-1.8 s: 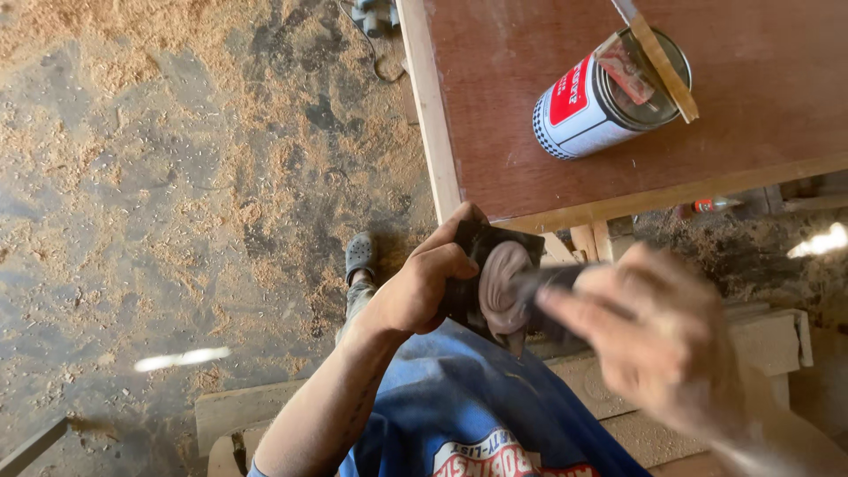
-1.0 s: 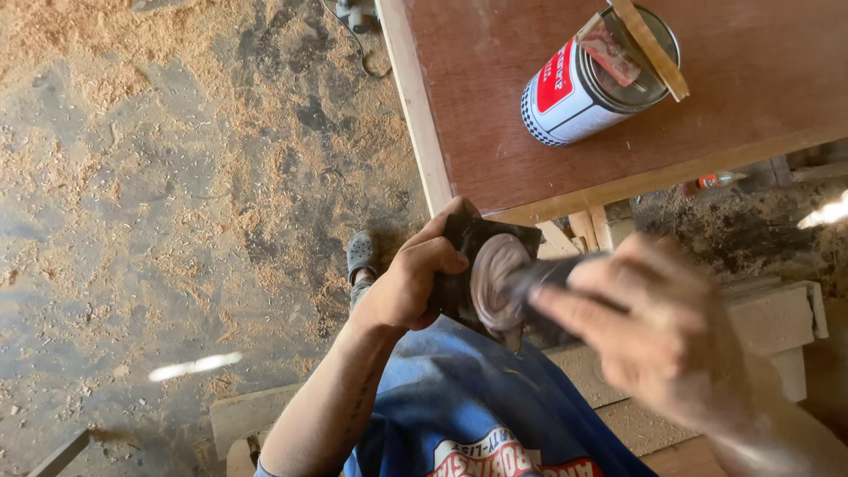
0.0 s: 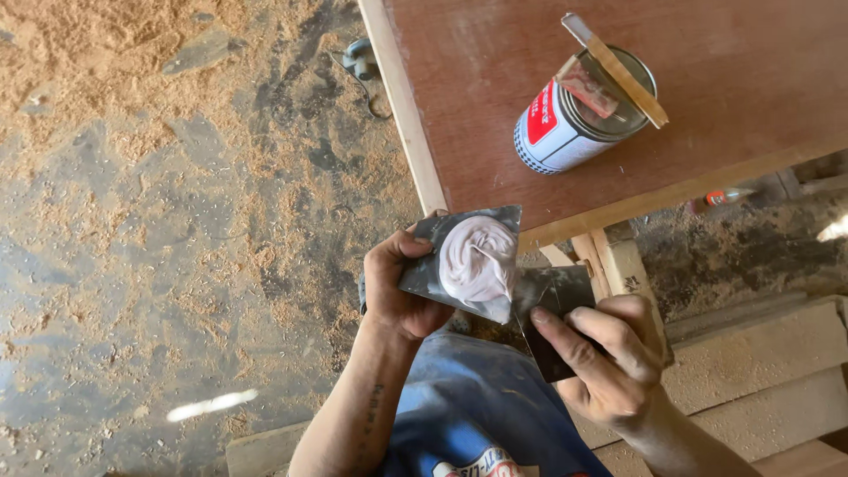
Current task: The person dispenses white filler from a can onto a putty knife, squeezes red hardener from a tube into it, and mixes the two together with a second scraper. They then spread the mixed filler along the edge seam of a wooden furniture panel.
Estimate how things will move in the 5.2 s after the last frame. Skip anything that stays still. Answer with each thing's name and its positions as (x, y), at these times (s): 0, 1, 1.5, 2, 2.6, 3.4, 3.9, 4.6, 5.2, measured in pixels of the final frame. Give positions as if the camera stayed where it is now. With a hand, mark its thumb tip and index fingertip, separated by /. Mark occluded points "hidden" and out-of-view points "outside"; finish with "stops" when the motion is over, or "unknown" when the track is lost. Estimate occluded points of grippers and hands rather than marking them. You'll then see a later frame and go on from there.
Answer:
metal scraper blade with filler blob: (464, 261) (481, 258) (497, 265) (498, 260) (524, 306) (502, 322) (533, 260) (534, 255) (511, 244)
plain metal scraper blade: (556, 315) (576, 321) (579, 312) (552, 347) (619, 289) (545, 316) (716, 327) (599, 298) (624, 268)
left hand: (421, 243)/(450, 215) (442, 247)/(465, 220) (459, 265)/(467, 240) (457, 256)/(466, 227) (496, 283)/(519, 258) (493, 261)/(508, 283) (507, 217)/(528, 211) (505, 235)/(523, 208) (471, 239)/(479, 202)
right hand: (556, 347)/(547, 316) (588, 315)/(589, 290) (583, 329)/(599, 311) (558, 361)/(569, 346) (616, 282)/(629, 264) (539, 320)/(540, 301) (750, 335)/(763, 320) (608, 318)/(613, 314) (623, 292)/(643, 286)

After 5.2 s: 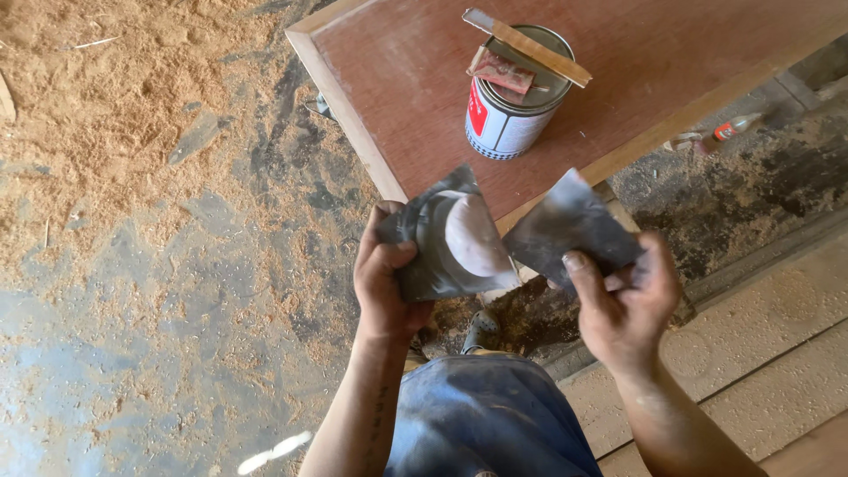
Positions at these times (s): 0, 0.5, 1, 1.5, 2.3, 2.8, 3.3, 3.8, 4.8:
metal scraper blade with filler blob: (447, 241) (462, 234) (492, 269) (488, 262) (341, 272) (367, 201) (392, 183) (411, 261) (512, 271)
plain metal scraper blade: (570, 236) (548, 296) (560, 226) (556, 273) (600, 173) (573, 221) (550, 261) (531, 295) (556, 253)
left hand: (404, 247)/(406, 210) (423, 246)/(418, 208) (462, 261)/(481, 229) (457, 258)/(476, 232) (309, 283)/(338, 240) (341, 194)/(373, 172) (368, 174)/(393, 155) (380, 264)/(403, 238) (482, 271)/(501, 252)
right hand: (575, 260)/(592, 250) (567, 316)/(584, 317) (580, 213)/(555, 195) (563, 259)/(541, 242) (600, 148)/(607, 145) (597, 92)/(601, 80) unknown

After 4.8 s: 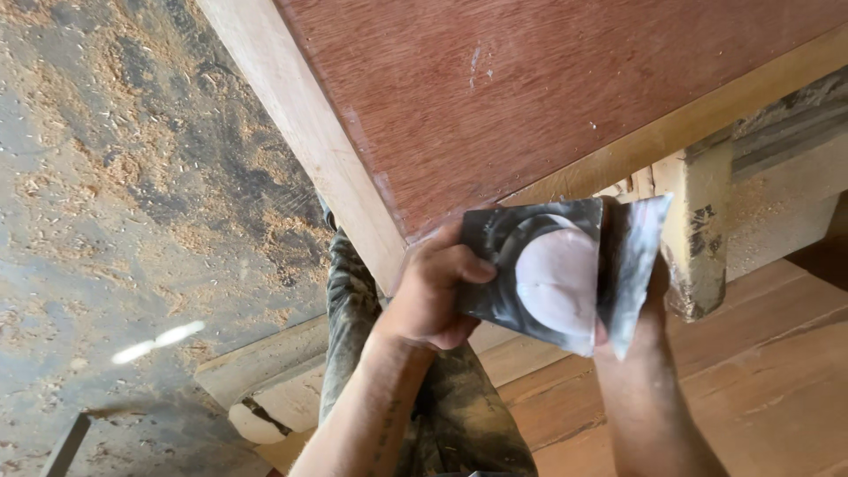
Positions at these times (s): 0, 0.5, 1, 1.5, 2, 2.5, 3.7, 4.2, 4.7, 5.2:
metal scraper blade with filler blob: (533, 272) (537, 263) (509, 260) (514, 260) (512, 269) (524, 271) (401, 150) (403, 166) (395, 178) (405, 186)
plain metal scraper blade: (633, 268) (570, 363) (654, 316) (582, 354) (658, 342) (630, 328) (564, 213) (576, 182) (609, 171) (628, 150)
left hand: (477, 265)/(511, 217) (483, 250)/(510, 210) (463, 272)/(462, 211) (468, 264)/(486, 219) (465, 256)/(511, 222) (486, 248)/(516, 227) (344, 177)/(359, 92) (348, 197)/(376, 120) (332, 216)/(372, 135) (356, 222)/(391, 146)
right hand: (648, 221)/(611, 236) (619, 283)/(592, 279) (669, 341)/(701, 338) (589, 380)/(621, 366) (686, 392)/(657, 357) (603, 433)/(596, 363) (543, 266)/(554, 231) (548, 231)/(552, 213) (575, 217)/(579, 200) (581, 204)/(585, 185)

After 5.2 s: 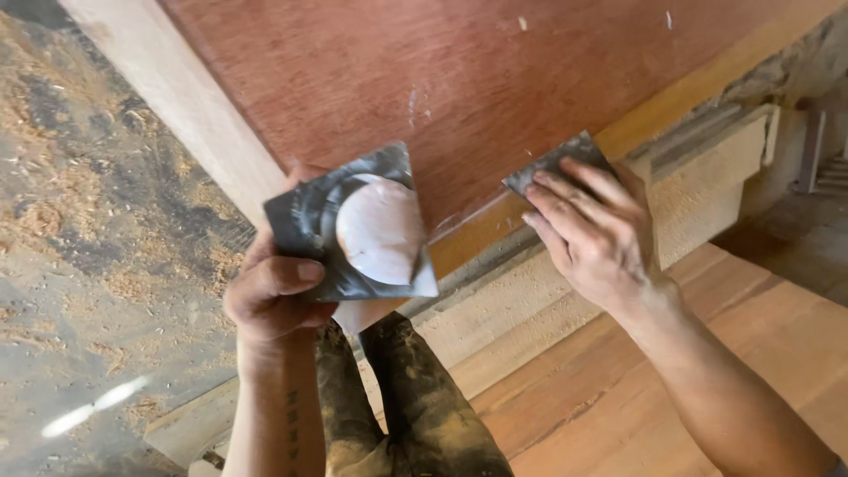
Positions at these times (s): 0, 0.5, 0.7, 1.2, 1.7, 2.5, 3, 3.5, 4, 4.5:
metal scraper blade with filler blob: (355, 228) (335, 234) (321, 237) (292, 236) (402, 219) (453, 182) (496, 183) (489, 128) (476, 162) (497, 203)
plain metal scraper blade: (559, 170) (510, 222) (510, 204) (571, 200) (581, 174) (604, 187) (586, 210) (602, 168) (626, 135) (659, 109)
left hand: (310, 270)/(338, 189) (281, 280)/(324, 194) (265, 284)/(309, 200) (224, 283)/(303, 196) (348, 256)/(380, 187) (420, 227)/(391, 149) (468, 198)/(472, 160) (448, 152)/(441, 78) (433, 201)/(451, 133) (459, 234)/(470, 175)
right hand: (525, 221)/(526, 204) (483, 263)/(483, 241) (480, 253)/(481, 230) (544, 239)/(544, 217) (545, 206)/(546, 187) (582, 247)/(574, 223) (586, 259)/(577, 239) (558, 194)/(562, 179) (597, 173)/(590, 154) (629, 148)/(628, 126)

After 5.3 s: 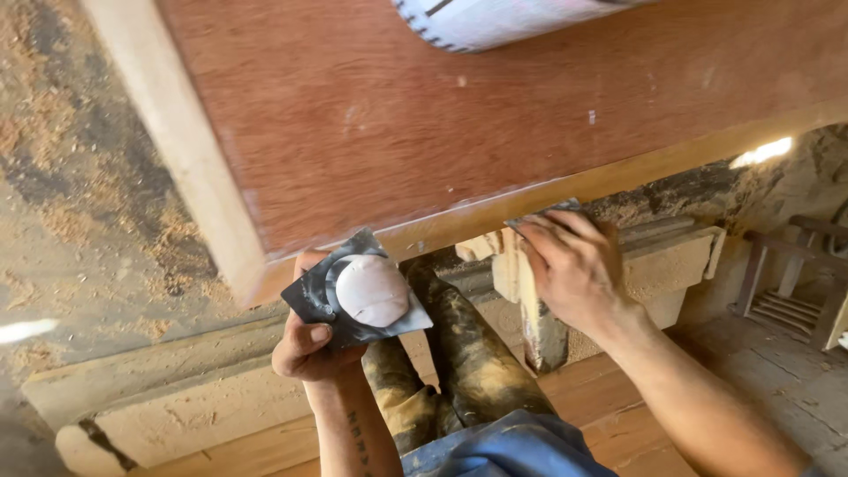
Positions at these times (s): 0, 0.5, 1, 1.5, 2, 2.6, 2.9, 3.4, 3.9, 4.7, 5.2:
metal scraper blade with filler blob: (358, 294) (275, 298) (285, 273) (477, 223) (501, 169) (481, 190) (492, 220) (520, 273) (499, 275) (480, 257) (564, 222)
plain metal scraper blade: (546, 216) (494, 194) (463, 277) (559, 249) (598, 226) (600, 195) (627, 172) (646, 179) (604, 165) (637, 163) (657, 152)
left hand: (312, 331)/(331, 265) (221, 340)/(263, 262) (234, 311)/(276, 236) (449, 256)/(462, 191) (481, 204)/(487, 155) (447, 217)/(460, 164) (462, 240)/(478, 199) (490, 281)/(513, 251) (468, 285)/(496, 252) (442, 264)/(474, 232) (537, 236)/(543, 197)
right hand: (529, 220)/(529, 205) (461, 216)/(458, 200) (448, 291)/(443, 272) (538, 298)/(536, 267) (592, 241)/(588, 234) (572, 205)/(571, 196) (596, 199)/(590, 187) (618, 198)/(618, 182) (570, 197)/(574, 183) (604, 191)/(600, 178) (625, 191)/(625, 170)

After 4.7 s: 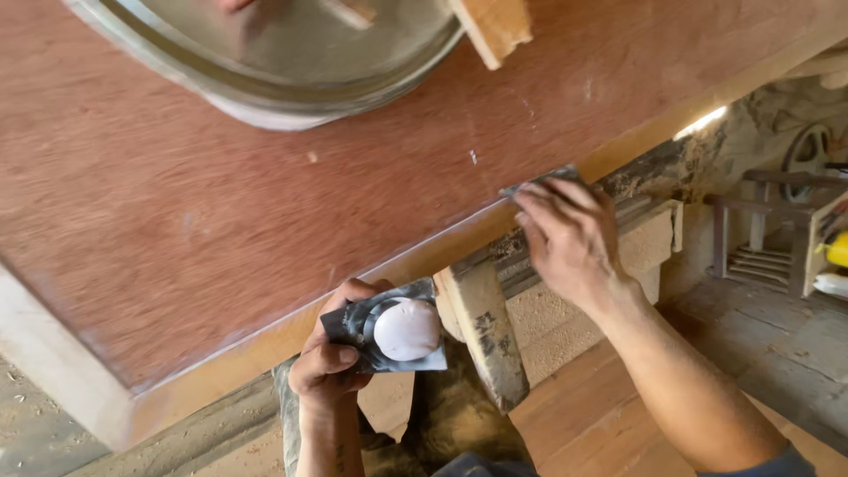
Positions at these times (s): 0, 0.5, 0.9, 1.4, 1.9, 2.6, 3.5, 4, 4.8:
metal scraper blade with filler blob: (387, 329) (475, 267) (463, 268) (461, 254) (488, 203) (520, 187) (496, 213) (506, 265) (516, 272)
plain metal scraper blade: (543, 186) (566, 166) (565, 175) (567, 197) (584, 177) (603, 196) (606, 160) (630, 138) (596, 143)
left hand: (341, 350)/(379, 300) (444, 292)/(449, 244) (443, 306)/(433, 252) (430, 286)/(435, 236) (458, 232)/(466, 179) (493, 208)/(506, 162) (466, 243)/(477, 194) (487, 291)/(486, 243) (499, 308)/(491, 252)
right hand: (518, 219)/(511, 206) (544, 210)/(539, 190) (540, 214)/(535, 193) (545, 217)/(535, 199) (559, 204)/(551, 186) (589, 248)/(581, 229) (585, 176)/(573, 166) (599, 168)/(597, 152) (591, 164)/(582, 154)

